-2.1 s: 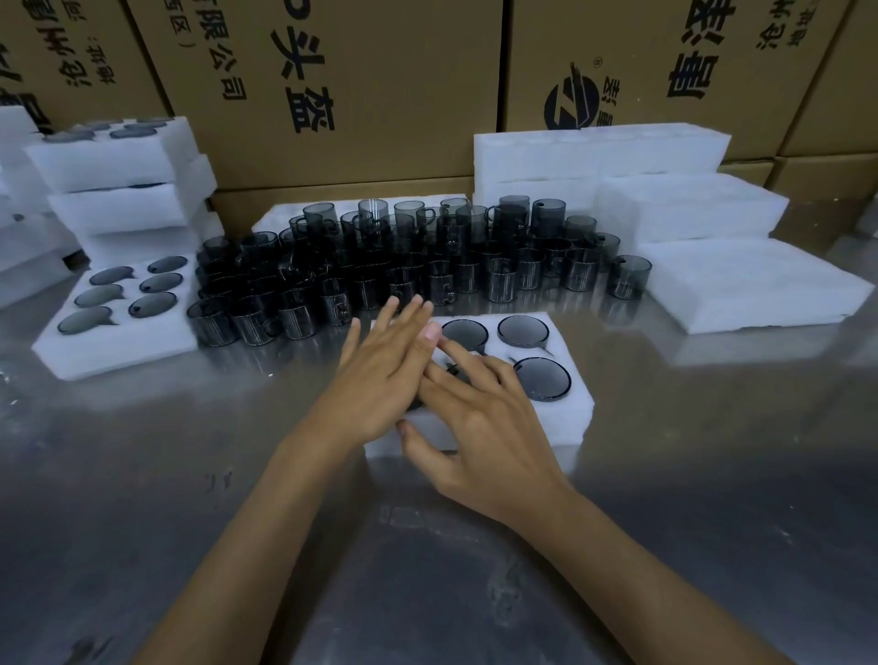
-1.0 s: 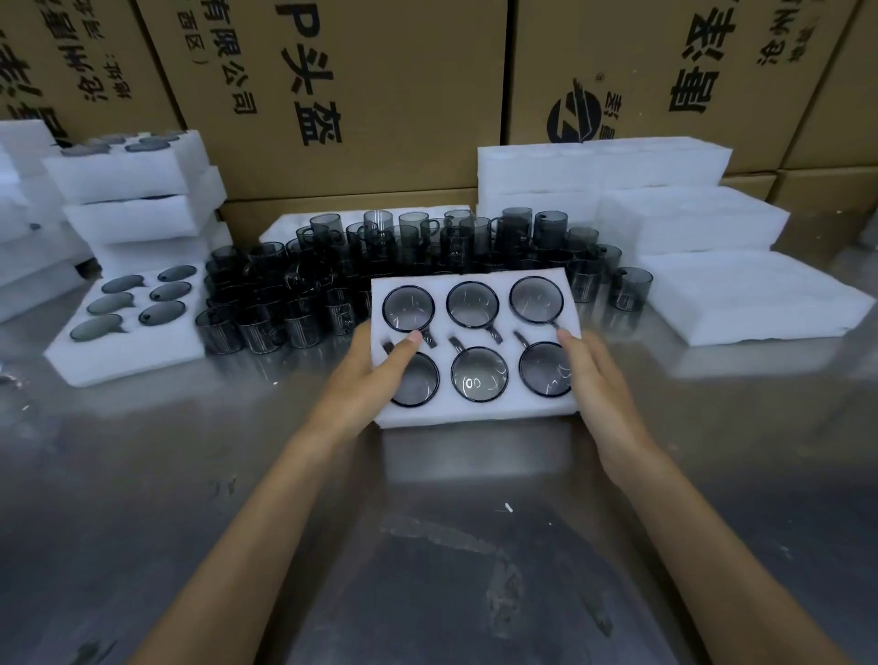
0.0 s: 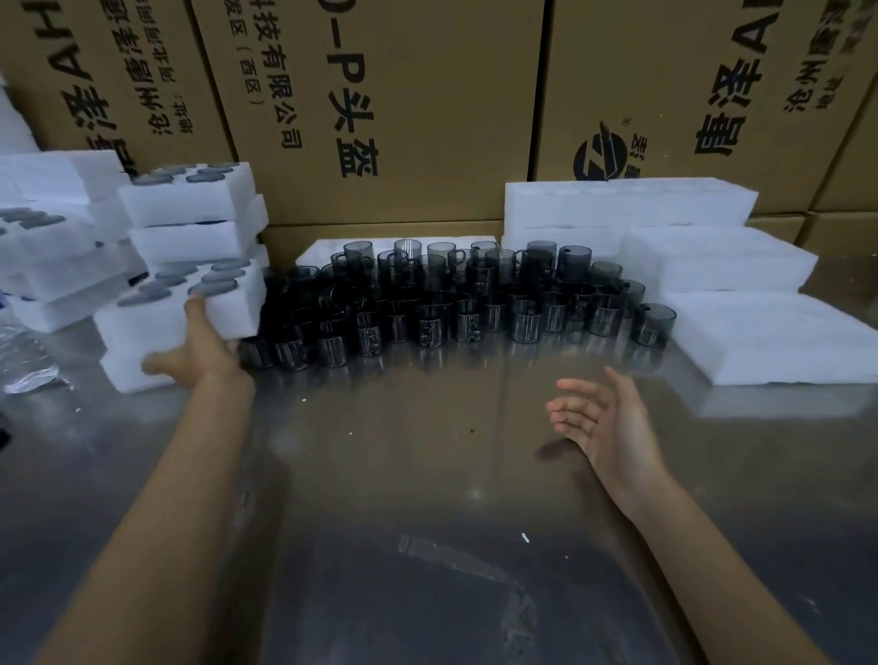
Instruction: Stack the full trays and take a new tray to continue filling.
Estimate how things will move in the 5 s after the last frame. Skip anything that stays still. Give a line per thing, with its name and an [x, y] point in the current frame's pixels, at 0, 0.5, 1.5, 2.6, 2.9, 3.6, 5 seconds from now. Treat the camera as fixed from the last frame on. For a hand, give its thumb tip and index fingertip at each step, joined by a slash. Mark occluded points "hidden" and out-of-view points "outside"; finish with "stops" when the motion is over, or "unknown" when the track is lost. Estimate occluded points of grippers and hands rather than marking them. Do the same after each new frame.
white six-slot foam tray: [771, 335] [771, 335] [771, 335] [831, 418] [636, 436] [521, 410] [555, 432]
left hand: [200, 289]/[167, 331] [228, 325]/[194, 351] [362, 354]/[339, 327] [532, 397]/[538, 391] [502, 358]/[497, 349] [443, 363]/[449, 344] [493, 378]/[464, 329]
right hand: [600, 368]/[555, 386] [595, 371]/[553, 388] [583, 379]/[552, 391] [660, 389]/[692, 365] [486, 459]/[510, 423] [501, 292]/[503, 250] [526, 372]/[518, 316]

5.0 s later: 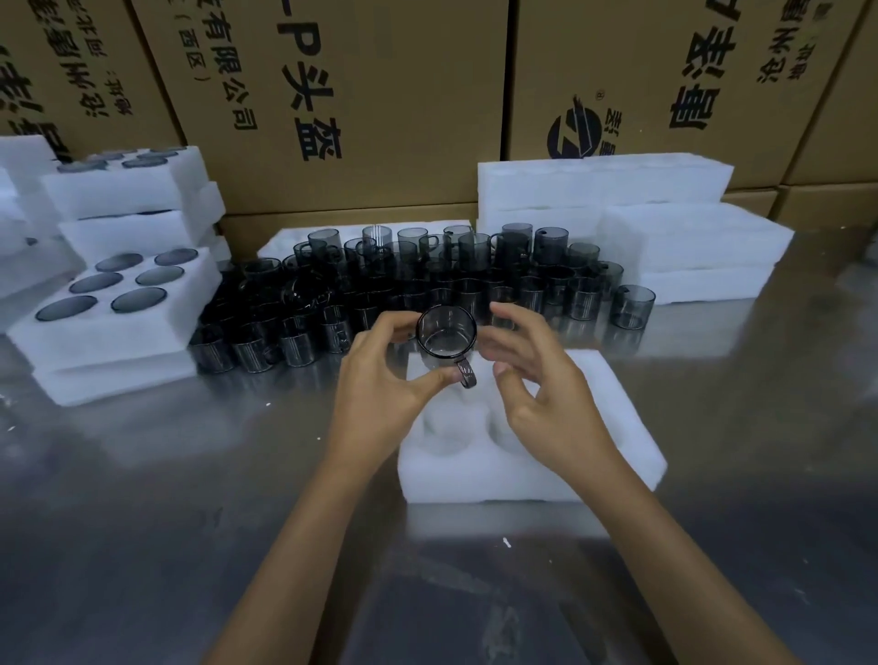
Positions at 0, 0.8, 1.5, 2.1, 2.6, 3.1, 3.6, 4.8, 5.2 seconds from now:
white six-slot foam tray: [528, 425] [528, 425] [528, 425] [469, 437] [448, 431] [483, 459] [498, 456] stops
smoky black glass cup: [446, 336] [446, 380] [443, 394] [415, 391] stops
smoky black glass cup: hidden [441, 315] [441, 315] [441, 315] [439, 308] [481, 329] [487, 380] [484, 400] [489, 399]
left hand: [466, 376]/[433, 324] [455, 397]/[444, 376] [434, 397]/[437, 373] [389, 378]/[395, 357] [375, 369]/[384, 351] [401, 389]/[407, 358] [474, 380]/[476, 339] [475, 398]/[477, 371] [473, 379]/[472, 379]
right hand: [501, 367]/[490, 308] [470, 390]/[458, 357] [484, 400]/[452, 383] [460, 318]/[453, 284] [462, 326]/[457, 316] [481, 368]/[498, 302] [487, 416]/[493, 356] [503, 398]/[491, 369] [512, 376]/[493, 377]

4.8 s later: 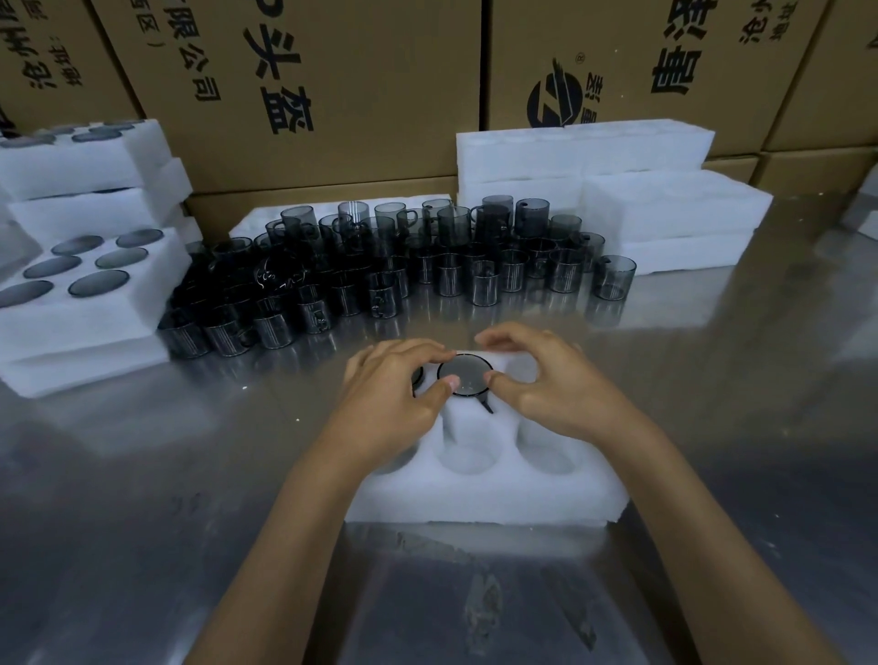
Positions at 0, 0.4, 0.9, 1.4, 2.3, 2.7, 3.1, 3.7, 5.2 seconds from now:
smoky black glass cup: [483, 284] [483, 284] [487, 289] [493, 291] [520, 342] [523, 348] [519, 353] [513, 359] [518, 352]
smoky black glass cup: [613, 277] [613, 277] [613, 277] [613, 277] [613, 277] [613, 277] [613, 277] [613, 277] [578, 308]
left hand: [455, 372]/[457, 346] [453, 353]/[452, 354] [435, 344]/[443, 349] [477, 335]/[472, 270] [490, 353]/[502, 298] [510, 361]/[506, 308] [501, 350]/[500, 320] [501, 356]/[499, 335] [523, 330]/[531, 298]
right hand: [483, 371]/[471, 342] [493, 349]/[473, 350] [495, 301]/[494, 293] [479, 317]/[511, 280] [539, 329]/[550, 358] [538, 347]/[529, 321] [536, 339]/[528, 329] [532, 352]/[531, 326] [546, 337]/[593, 268]

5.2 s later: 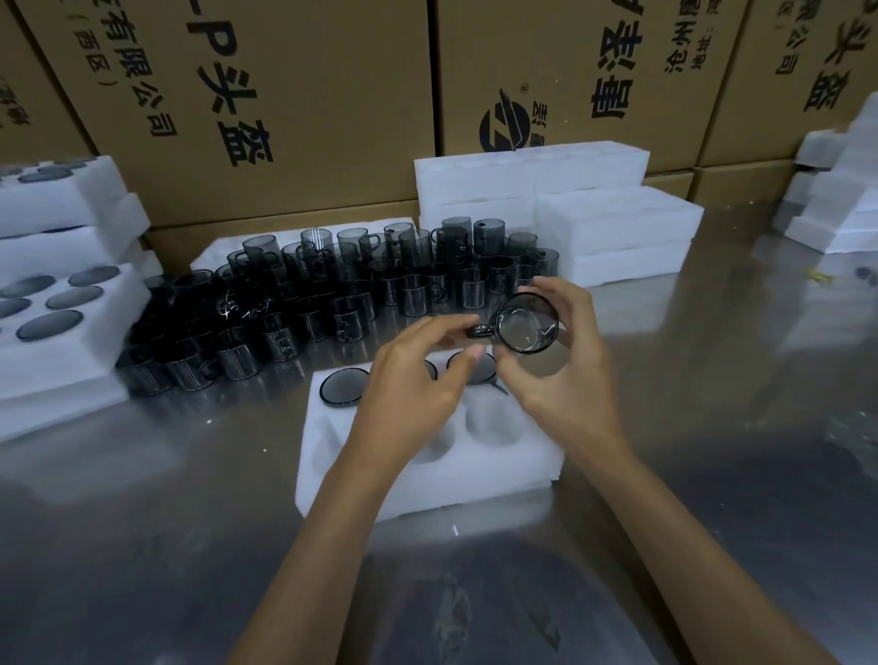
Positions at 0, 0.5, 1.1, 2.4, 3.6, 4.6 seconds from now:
smoky black glass cup: [527, 322] [497, 393] [495, 416] [476, 420] stops
smoky black glass cup: [348, 319] [348, 319] [348, 319] [351, 319] [411, 390] [422, 432]
left hand: [476, 346]/[482, 315] [451, 361]/[467, 354] [479, 401]/[472, 391] [294, 334]/[300, 311] [447, 415]/[410, 364] [410, 430]/[408, 374]
right hand: [499, 352]/[536, 285] [458, 402]/[468, 373] [504, 383]/[503, 349] [370, 333]/[354, 317] [420, 357]/[429, 376] [424, 410]/[424, 368]

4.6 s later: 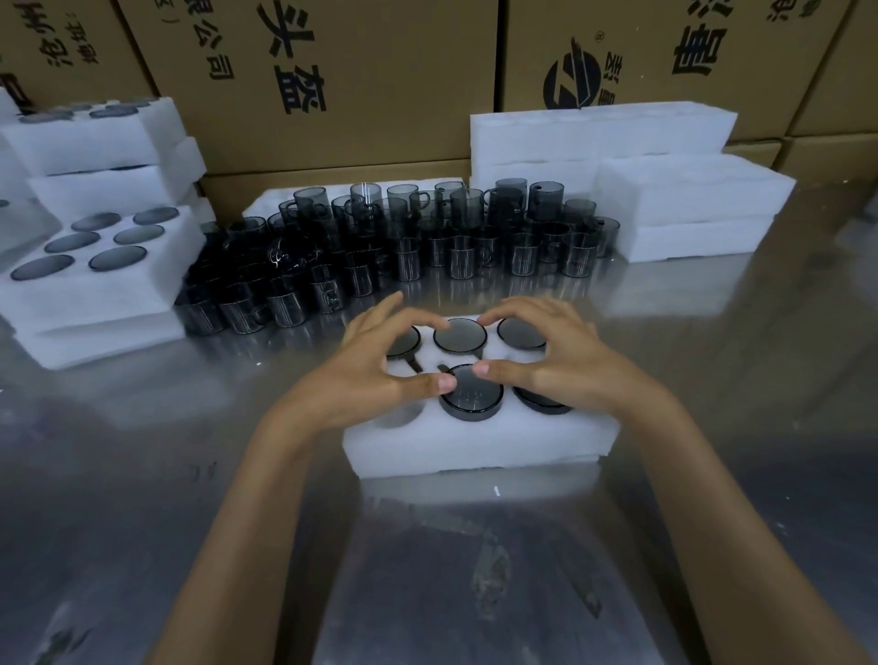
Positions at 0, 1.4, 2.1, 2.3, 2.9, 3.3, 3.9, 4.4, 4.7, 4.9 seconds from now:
smoky black glass cup: [327, 289] [335, 305] [453, 292] [457, 306] [396, 369] [394, 379] [395, 387] stops
left hand: [460, 387]/[461, 331] [357, 318]/[330, 305] [436, 327]/[435, 270] [424, 328]/[438, 252] [368, 330]/[372, 315] [381, 349]/[374, 326] [378, 363]/[371, 317] [333, 324]/[326, 308] [304, 332]/[275, 287] [306, 331]/[277, 285]
right hand: [475, 369]/[476, 327] [503, 319]/[501, 320] [454, 337]/[467, 229] [444, 344]/[452, 256] [374, 407]/[384, 317] [374, 394]/[387, 330] [373, 402]/[385, 348] [395, 353]/[392, 333] [542, 272]/[519, 265] [566, 298]/[559, 292]

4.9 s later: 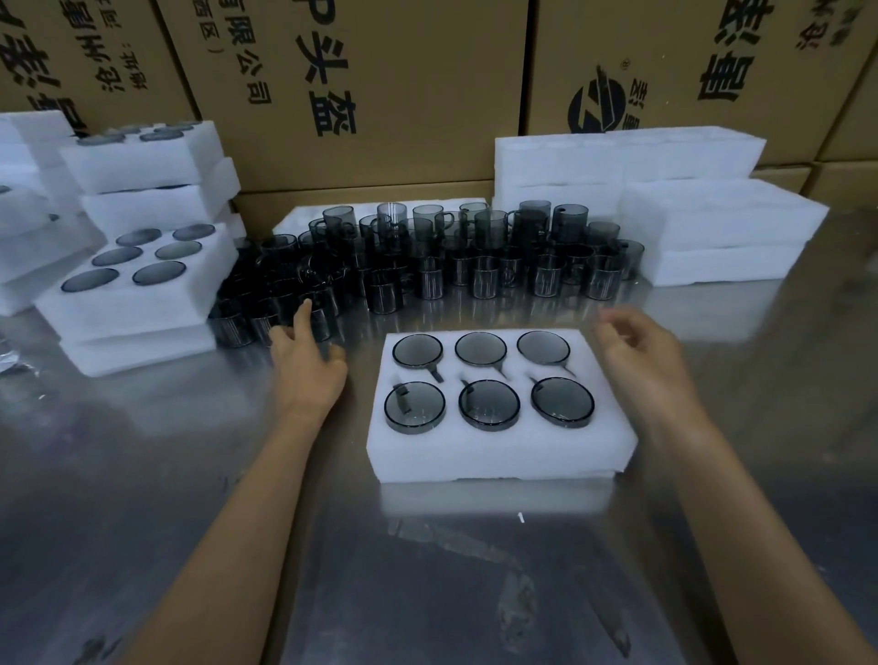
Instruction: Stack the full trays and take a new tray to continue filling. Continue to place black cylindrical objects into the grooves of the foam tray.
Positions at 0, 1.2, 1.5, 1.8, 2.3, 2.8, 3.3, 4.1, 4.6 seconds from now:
white six-slot foam tray: [497, 403] [386, 241] [137, 224] [124, 239] [114, 245] [166, 231] stops
white six-slot foam tray: [723, 213] [723, 213] [723, 213] [723, 213] [723, 213] [723, 213] [723, 213] [613, 256] [511, 398]
smoky black glass cup: [417, 351] [282, 221] [61, 238] [47, 233] [23, 234] [27, 231] hidden hidden hidden
smoky black glass cup: [480, 348] [343, 188] [79, 199] [76, 209] [65, 210] [65, 206] hidden hidden hidden
smoky black glass cup: [543, 347] [403, 158] [95, 168] [98, 193] [97, 192] [106, 192] stops
smoky black glass cup: [562, 402] [437, 189] [161, 151] [167, 186] stops
smoky black glass cup: [488, 404] [374, 227] [154, 180] [154, 202] [139, 207] stops
smoky black glass cup: [414, 406] [307, 271] [147, 221] [138, 225] [109, 233] stops
left hand: [333, 346]/[306, 301] [309, 266]/[316, 260] [140, 217]/[110, 289] [191, 227]/[85, 296] [189, 274]/[78, 285] [472, 333]/[455, 280] [536, 322]/[533, 322] [458, 281]/[474, 288] [423, 338]/[429, 317]
right hand: [593, 323]/[586, 315] [569, 316]/[547, 326] [572, 325]/[549, 335] [566, 324]/[540, 333] [558, 329]/[532, 336] [547, 339]/[537, 335] [680, 247]/[694, 180] [560, 290]/[528, 250] [453, 363]/[466, 328]

